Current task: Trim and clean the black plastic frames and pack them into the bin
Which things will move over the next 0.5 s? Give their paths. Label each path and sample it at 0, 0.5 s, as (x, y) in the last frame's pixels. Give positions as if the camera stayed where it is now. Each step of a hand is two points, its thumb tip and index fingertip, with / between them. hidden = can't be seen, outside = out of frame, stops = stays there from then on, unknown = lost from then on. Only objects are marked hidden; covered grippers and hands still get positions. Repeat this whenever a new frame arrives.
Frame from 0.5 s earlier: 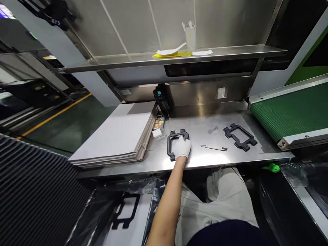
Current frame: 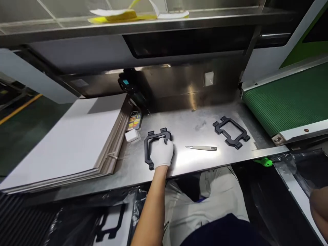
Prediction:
black plastic frame: (158, 147) (165, 214)
left hand: (169, 140)/(167, 143) (168, 215)/(174, 215)

